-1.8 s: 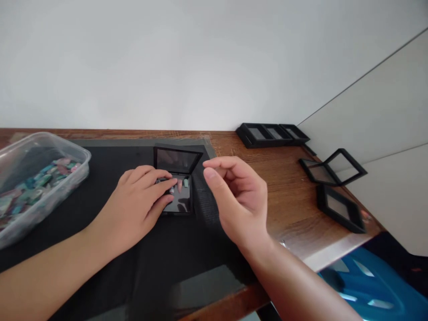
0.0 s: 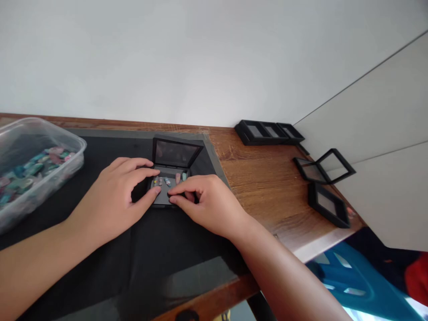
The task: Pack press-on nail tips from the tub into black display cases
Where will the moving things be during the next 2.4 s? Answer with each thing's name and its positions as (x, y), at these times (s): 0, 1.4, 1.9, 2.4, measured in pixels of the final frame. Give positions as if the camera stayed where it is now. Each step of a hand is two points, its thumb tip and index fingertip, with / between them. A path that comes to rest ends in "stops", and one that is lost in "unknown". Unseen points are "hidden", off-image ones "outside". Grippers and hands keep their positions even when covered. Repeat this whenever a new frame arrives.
left hand: (158, 184)/(158, 173) (158, 180)/(157, 170) (160, 179)/(157, 169) (164, 181)/(159, 183)
right hand: (174, 195)/(167, 195) (180, 188)/(178, 179) (178, 185)/(174, 177) (189, 182)/(182, 175)

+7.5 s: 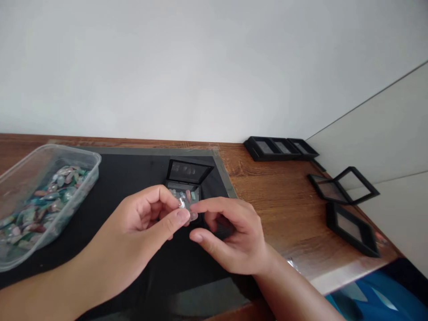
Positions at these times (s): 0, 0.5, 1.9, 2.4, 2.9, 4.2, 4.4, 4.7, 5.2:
green nail tip: hidden hidden (177, 223) (178, 216) (178, 216) hidden hidden (159, 245) (159, 245)
shiny silver nail tip: (182, 203) (183, 209) (179, 208) (176, 204) hidden (176, 204) (175, 205) (169, 199) (164, 216)
pink patterned nail tip: hidden hidden hidden hidden hidden (177, 220) (178, 217) (191, 208) (184, 214)
right hand: (185, 231)/(190, 213) (183, 214)/(186, 214) (175, 225)/(179, 216) (177, 221)/(180, 215) (174, 224)/(178, 214) (172, 225)/(177, 216) (176, 225)/(178, 214) (186, 216)/(192, 207) (186, 222)/(186, 215)

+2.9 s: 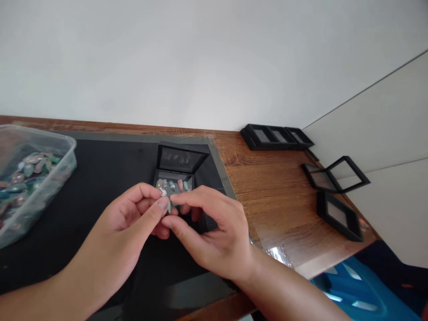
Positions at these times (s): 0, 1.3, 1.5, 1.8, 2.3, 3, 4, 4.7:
green nail tip: (169, 206) hidden hidden (147, 237) stops
shiny silver nail tip: hidden (165, 194) (165, 194) (158, 188) (154, 206) (157, 206) (160, 207) (152, 201)
pink patterned nail tip: hidden (166, 211) (168, 208) (182, 198) (175, 205) (170, 200) (173, 200) (174, 200)
right hand: (162, 215)/(167, 205) (161, 216)/(166, 206) (166, 216)/(168, 205) (176, 207)/(184, 197) (177, 212)/(178, 205) (173, 204)/(173, 197) (177, 206)/(174, 198) (178, 206)/(174, 199)

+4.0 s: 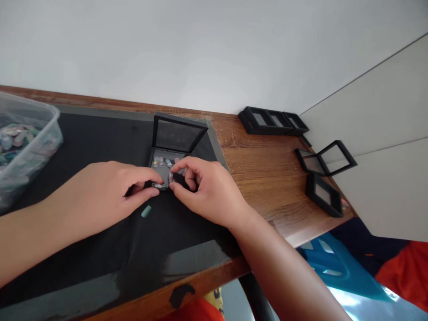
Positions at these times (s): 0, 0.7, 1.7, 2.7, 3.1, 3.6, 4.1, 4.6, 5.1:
shiny silver nail tip: (158, 185) (149, 179) (153, 181) (152, 176) (150, 174) hidden hidden hidden hidden
left hand: (155, 189)/(157, 186) (149, 182)/(153, 184) (153, 184)/(141, 180) (150, 179)/(149, 180) (151, 177)/(142, 178) (153, 176)/(152, 179) (156, 176)/(155, 178) (160, 182)/(160, 184) (159, 184)/(165, 180)
right hand: (175, 184)/(172, 177) (176, 184)/(172, 178) (175, 183)/(170, 184) (184, 170)/(182, 167) (187, 173)/(186, 174) (183, 175)/(187, 172) (190, 180)/(187, 185) (186, 178)/(178, 183) (188, 180)/(176, 179)

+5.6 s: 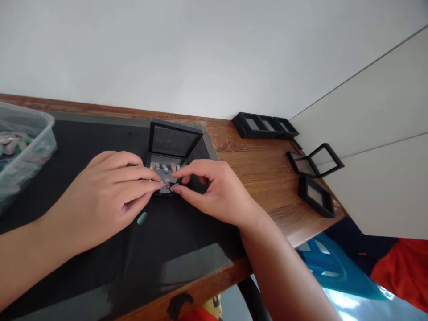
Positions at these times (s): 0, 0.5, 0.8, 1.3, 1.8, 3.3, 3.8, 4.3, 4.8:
left hand: (153, 183)/(160, 189) (152, 185)/(165, 183) (155, 181)/(168, 180) (161, 188)/(174, 180) (159, 181)/(163, 175) (162, 186)/(162, 175) stops
right hand: (176, 186)/(171, 178) (170, 183)/(165, 185) (169, 187)/(167, 194) (156, 202)/(168, 197) (154, 197)/(167, 194) (172, 189)/(179, 187) (178, 186)/(183, 191) (185, 189)/(183, 185) (176, 190)/(176, 180)

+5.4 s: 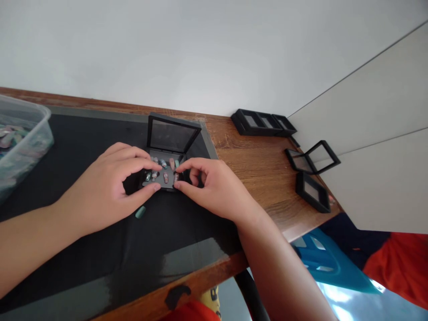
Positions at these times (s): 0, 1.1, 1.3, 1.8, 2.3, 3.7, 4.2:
green nail tip: (140, 212) (140, 212) (140, 212) (140, 212) hidden (163, 190) (162, 193)
left hand: (157, 181)/(160, 170) (135, 169)/(149, 171) (138, 169)/(148, 172) unknown
right hand: (176, 183)/(176, 177) (168, 184)/(165, 184) (168, 183)/(165, 185) (172, 177)/(167, 178) (177, 173)/(174, 176) (165, 202)/(165, 195) (159, 207)/(160, 194)

